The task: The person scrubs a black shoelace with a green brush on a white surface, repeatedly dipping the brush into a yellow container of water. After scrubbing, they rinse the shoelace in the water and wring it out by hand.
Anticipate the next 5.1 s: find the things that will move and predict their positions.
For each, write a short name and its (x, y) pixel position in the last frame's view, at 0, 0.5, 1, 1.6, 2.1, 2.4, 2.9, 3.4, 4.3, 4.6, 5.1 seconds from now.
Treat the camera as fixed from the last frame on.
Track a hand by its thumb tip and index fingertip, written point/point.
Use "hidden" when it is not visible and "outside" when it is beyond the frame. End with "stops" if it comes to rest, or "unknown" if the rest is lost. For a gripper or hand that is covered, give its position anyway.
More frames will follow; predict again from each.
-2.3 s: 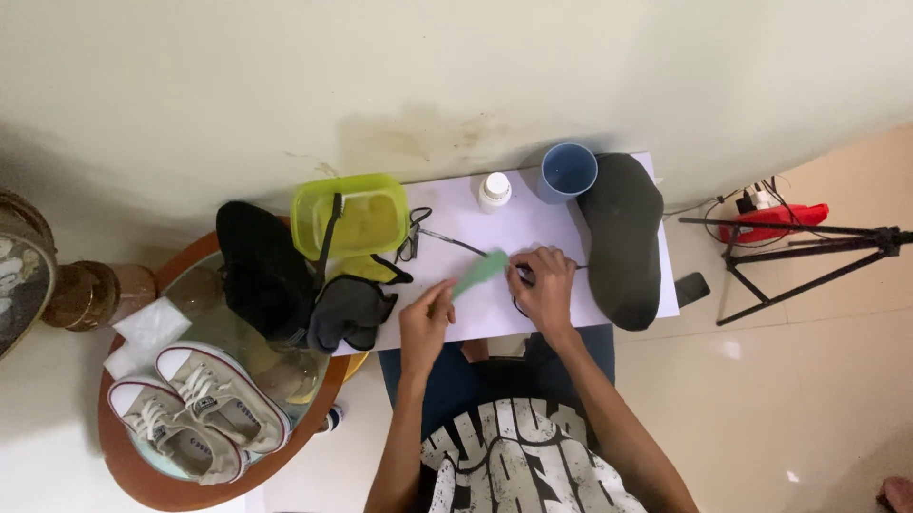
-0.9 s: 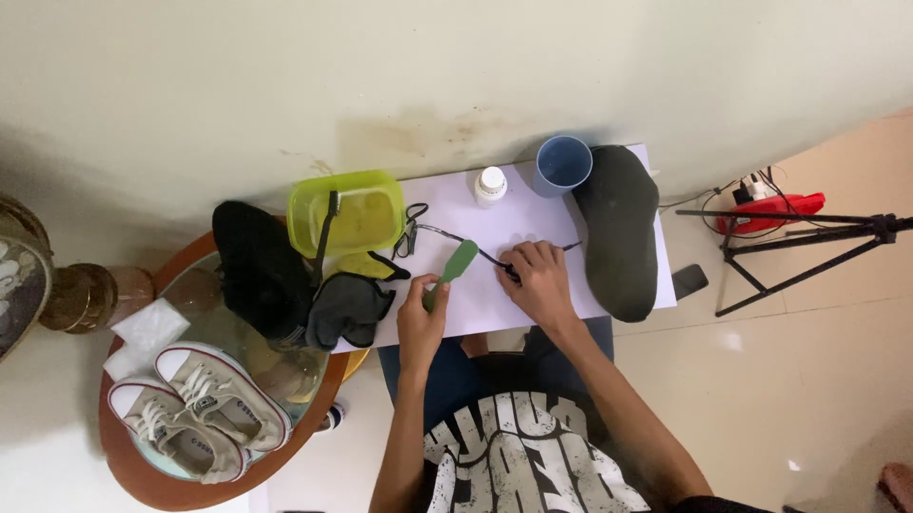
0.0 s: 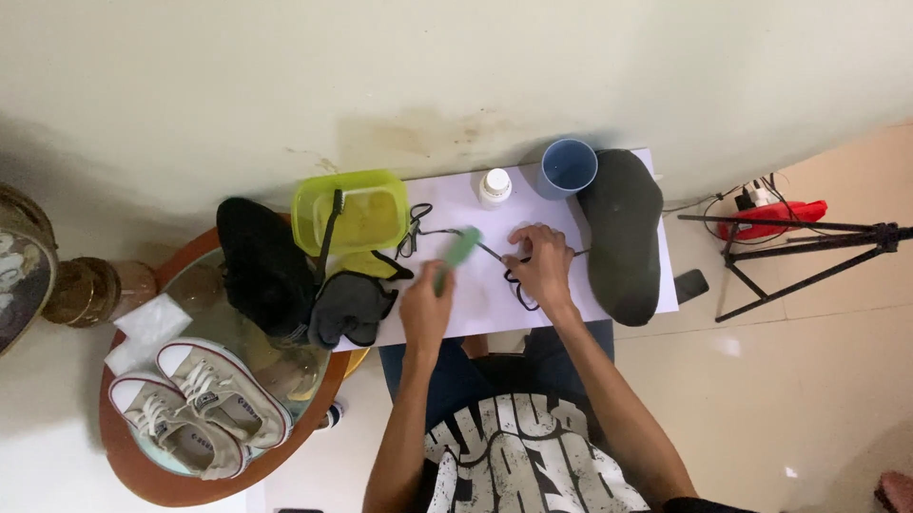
green brush: (455, 255) (422, 245) (475, 267) (446, 255) (435, 257) (437, 259) (474, 272) (457, 266) (439, 257) (357, 224) (373, 226)
black shoelace: (486, 249) (473, 246) (464, 243) (482, 252) (475, 251) (470, 250) (455, 244) (452, 242) (469, 252) stops
left hand: (452, 274)/(445, 269) (421, 265)/(412, 257) (466, 289)/(464, 285) (437, 275)/(434, 274) (429, 274)/(426, 274) (432, 276)/(429, 278) (470, 293)/(464, 290) (450, 286)/(446, 285) (429, 273)/(425, 273) (354, 262)/(349, 245) (360, 254)/(360, 240)
right hand: (506, 260)/(514, 245) (507, 261)/(512, 251) (505, 261)/(509, 260) (523, 265)/(527, 262) (528, 268)/(528, 258) (500, 272)/(496, 258) (503, 270)/(499, 271) (507, 272)/(500, 271) stops

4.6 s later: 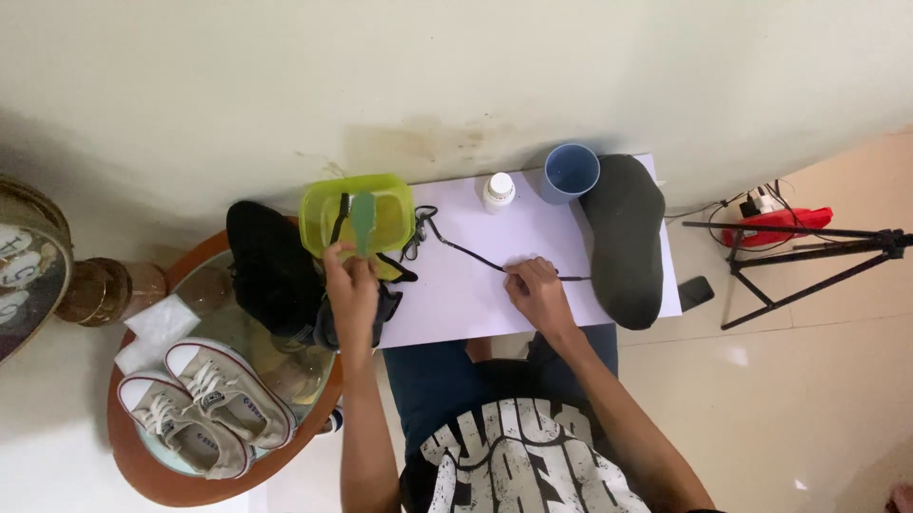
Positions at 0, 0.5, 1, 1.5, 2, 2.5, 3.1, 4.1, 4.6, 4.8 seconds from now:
green brush: (362, 224) (377, 226) (379, 226) (438, 261) (429, 257) (464, 268) (441, 265) (459, 267) (475, 276) (425, 259)
left hand: (359, 261)/(354, 244) (365, 253)/(365, 240) (373, 262)/(370, 252) (434, 284)/(429, 274) (421, 275)/(419, 262) (456, 291)/(456, 276) (437, 288)/(435, 276) (453, 292)/(452, 280) (467, 298)/(467, 287) (424, 282)/(420, 271)

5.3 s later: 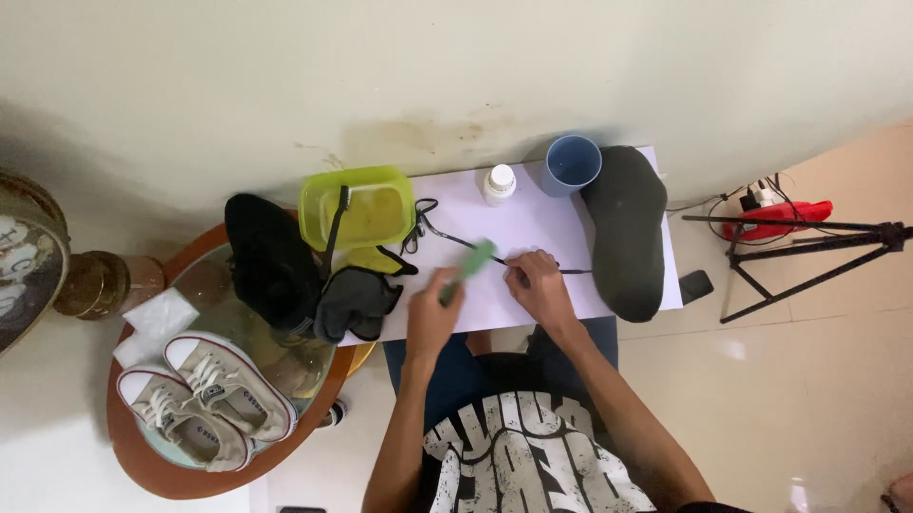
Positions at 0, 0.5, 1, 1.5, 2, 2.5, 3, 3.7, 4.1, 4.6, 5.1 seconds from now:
green brush: (469, 265) (454, 255) (426, 251) (478, 271) (423, 255) (457, 257) (439, 251) (442, 253) (446, 252) (427, 249) (476, 267)
black shoelace: (461, 241) (482, 250) (469, 246) (461, 246) (468, 245) (448, 237) (470, 245) (473, 247) (476, 246) (470, 246) (461, 242)
left hand: (461, 288)/(460, 277) (447, 277)/(445, 266) (425, 272)/(423, 261) (467, 294)/(467, 282) (423, 281)/(420, 270) (451, 282)/(450, 271) (434, 273)/(433, 265) (441, 274)/(435, 260) (443, 279)/(443, 270) (430, 273)/(430, 265) (466, 291)/(466, 283)

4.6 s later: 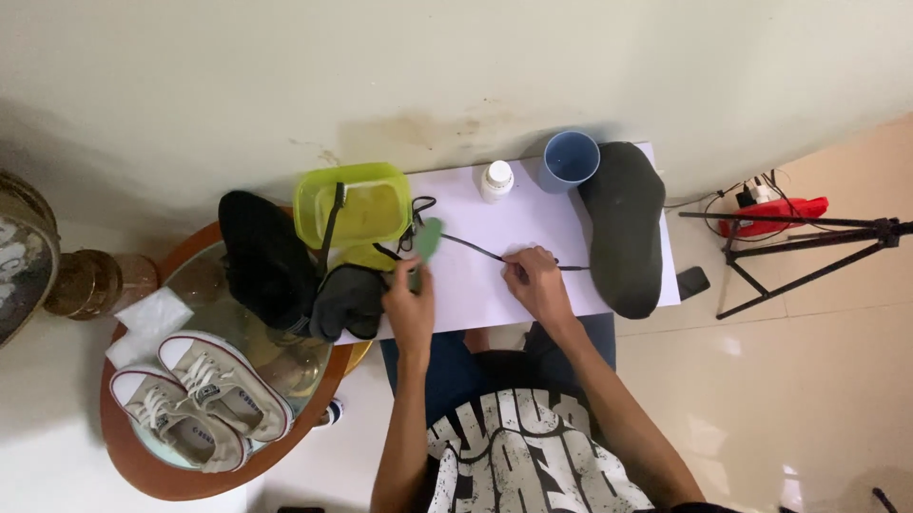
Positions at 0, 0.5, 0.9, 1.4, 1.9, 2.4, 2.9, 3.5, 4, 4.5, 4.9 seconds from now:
green brush: (424, 247) (474, 265) (457, 257) (423, 249) (477, 268) (427, 248) (434, 255) (446, 258) (414, 236) (473, 256) (463, 249)
black shoelace: (468, 244) (458, 240) (450, 236) (468, 244) (461, 241) (470, 244) (471, 245) (475, 245) (465, 234) (461, 231) (454, 229)
left hand: (427, 271)/(427, 263) (463, 289)/(464, 281) (453, 282)/(452, 276) (425, 273)/(423, 265) (464, 285)/(463, 281) (428, 272)/(425, 265) (423, 273)/(424, 262) (437, 275)/(438, 266) (412, 256)/(409, 251) (464, 282)/(463, 275) (459, 273)/(457, 267)
right hand: (509, 267)/(504, 262) (509, 267)/(504, 262) (511, 266)/(505, 262) (512, 267)/(504, 263) (511, 267)/(504, 263) (512, 267)/(503, 262) (498, 258)/(503, 258) (494, 250)/(497, 250) (501, 247)/(510, 224) stops

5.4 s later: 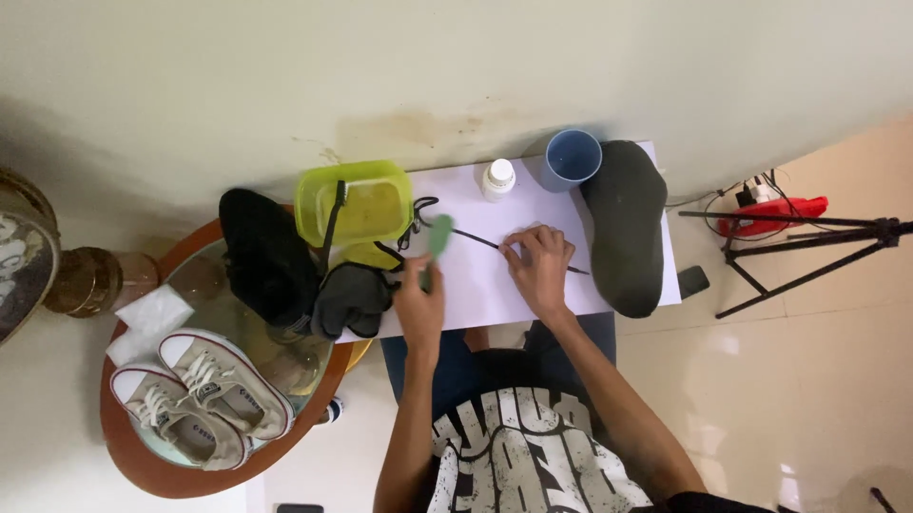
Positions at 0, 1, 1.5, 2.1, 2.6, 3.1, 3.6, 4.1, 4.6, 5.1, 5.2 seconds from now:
green brush: (435, 244) (432, 242) (456, 244) (422, 236) (483, 262) (430, 238) (470, 250) (465, 249) (421, 239) (472, 256) (453, 248)
left hand: (436, 268)/(434, 264) (432, 267)/(428, 261) (450, 269)/(446, 262) (420, 259)/(417, 248) (472, 281)/(467, 275) (428, 261)/(423, 256) (465, 273)/(458, 266) (457, 271)/(452, 265) (421, 258)/(415, 253) (461, 278)/(458, 273) (446, 271)/(445, 266)
right hand: (502, 247)/(507, 247) (509, 258)/(512, 260) stops

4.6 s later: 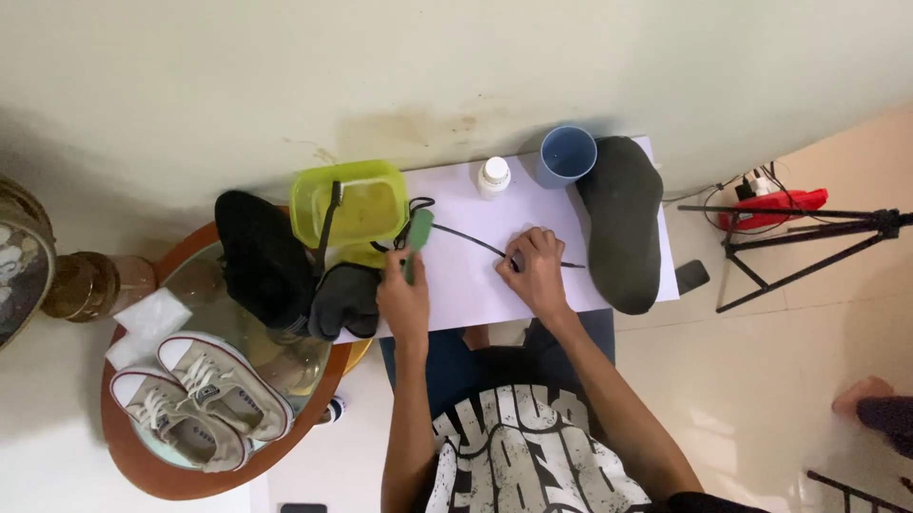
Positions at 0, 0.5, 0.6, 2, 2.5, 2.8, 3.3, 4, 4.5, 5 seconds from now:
green brush: (417, 238) (468, 255) (449, 247) (430, 239) (472, 257) (419, 241) (443, 242) (435, 247) (369, 219) (371, 218)
left hand: (417, 258)/(410, 252) (458, 277)/(454, 272) (443, 270)/(441, 265) (433, 261)/(428, 260) (463, 282)/(463, 273) (417, 259)/(414, 257) (440, 267)/(438, 264) (431, 271)/(430, 265) (354, 238)/(360, 227) (364, 251)/(367, 235)

